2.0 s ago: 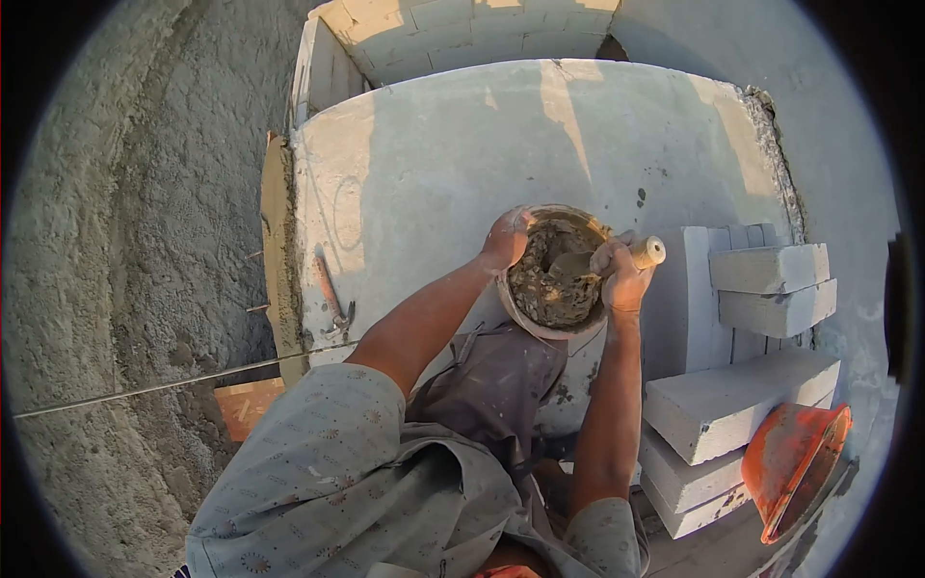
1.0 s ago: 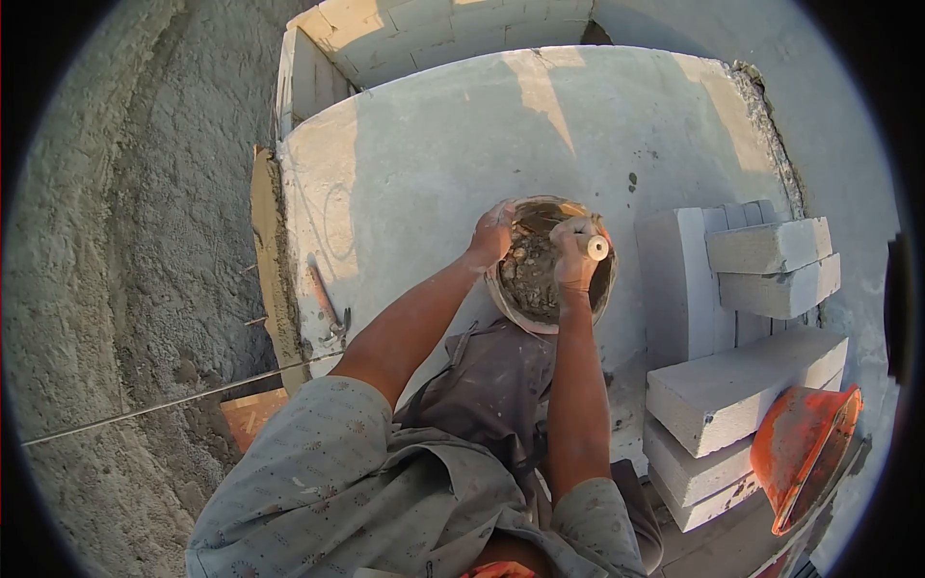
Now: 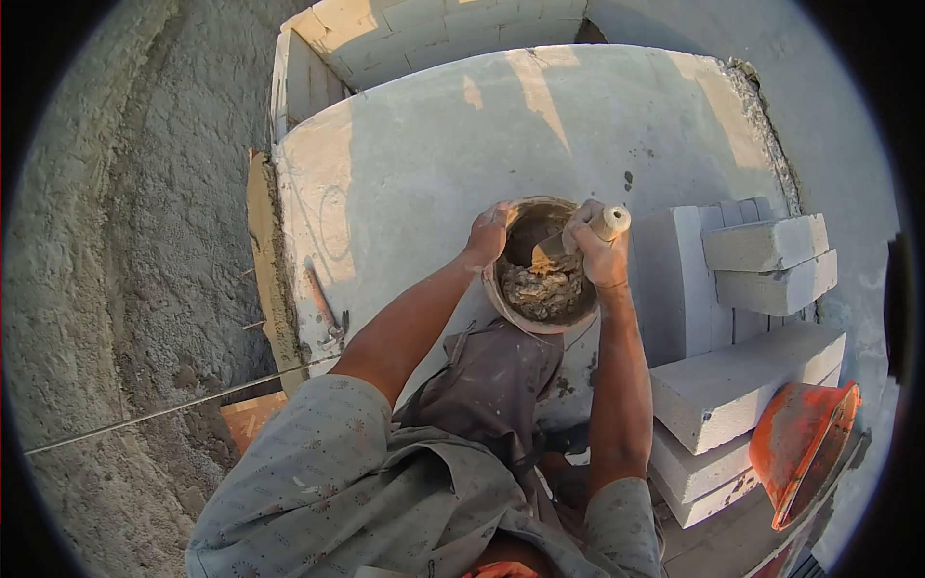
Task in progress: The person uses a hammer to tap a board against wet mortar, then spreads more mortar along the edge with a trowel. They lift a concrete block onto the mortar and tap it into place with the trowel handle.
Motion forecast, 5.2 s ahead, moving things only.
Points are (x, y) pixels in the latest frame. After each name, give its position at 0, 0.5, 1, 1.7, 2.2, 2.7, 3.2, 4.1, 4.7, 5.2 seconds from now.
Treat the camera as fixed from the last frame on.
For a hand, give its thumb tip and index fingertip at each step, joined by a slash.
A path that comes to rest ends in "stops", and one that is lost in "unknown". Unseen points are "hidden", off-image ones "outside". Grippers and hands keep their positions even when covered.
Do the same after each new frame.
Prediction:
wooden-handled trowel: (578, 241) (599, 228) (583, 249) (599, 266) (603, 307) (606, 233) (586, 237) (603, 235) (576, 247) (608, 258)
left hand: (505, 203)/(511, 205) (504, 207)/(511, 210) (504, 201)/(509, 204) (508, 206)/(508, 207) (499, 226)/(499, 221) (510, 196)/(506, 219) (509, 195)/(508, 217) (510, 191)/(506, 220) (501, 190)/(501, 210) (499, 189)/(502, 206)
right hand: (572, 224)/(575, 233) (609, 206)/(610, 217) (585, 234)/(586, 244) (604, 253)/(601, 263) (593, 288)/(592, 298) (594, 214)/(596, 222) (578, 218)/(578, 227) (602, 207)/(604, 217) (569, 224)/(571, 232) (609, 231)/(608, 243)

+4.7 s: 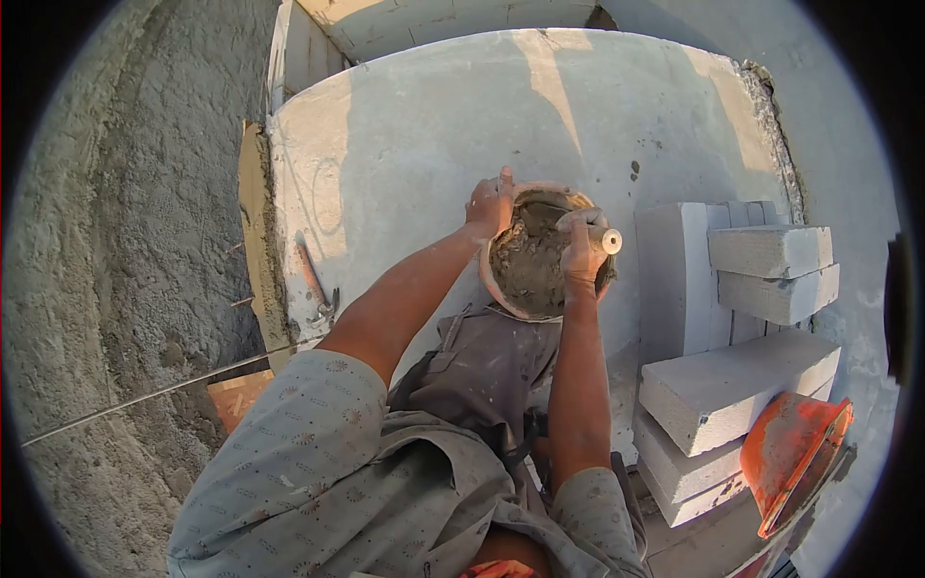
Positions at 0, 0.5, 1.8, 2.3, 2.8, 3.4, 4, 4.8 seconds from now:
wooden-handled trowel: (582, 236) (614, 250) (541, 265) (562, 253) (601, 240) (566, 254) (584, 273) (557, 263)
right hand: (577, 211)/(578, 220) (617, 222)/(615, 234) (530, 265)/(540, 267) (554, 242)/(558, 252) (599, 215)/(603, 225) (571, 233)/(572, 246) (590, 255)/(590, 269) (557, 243)/(560, 255)

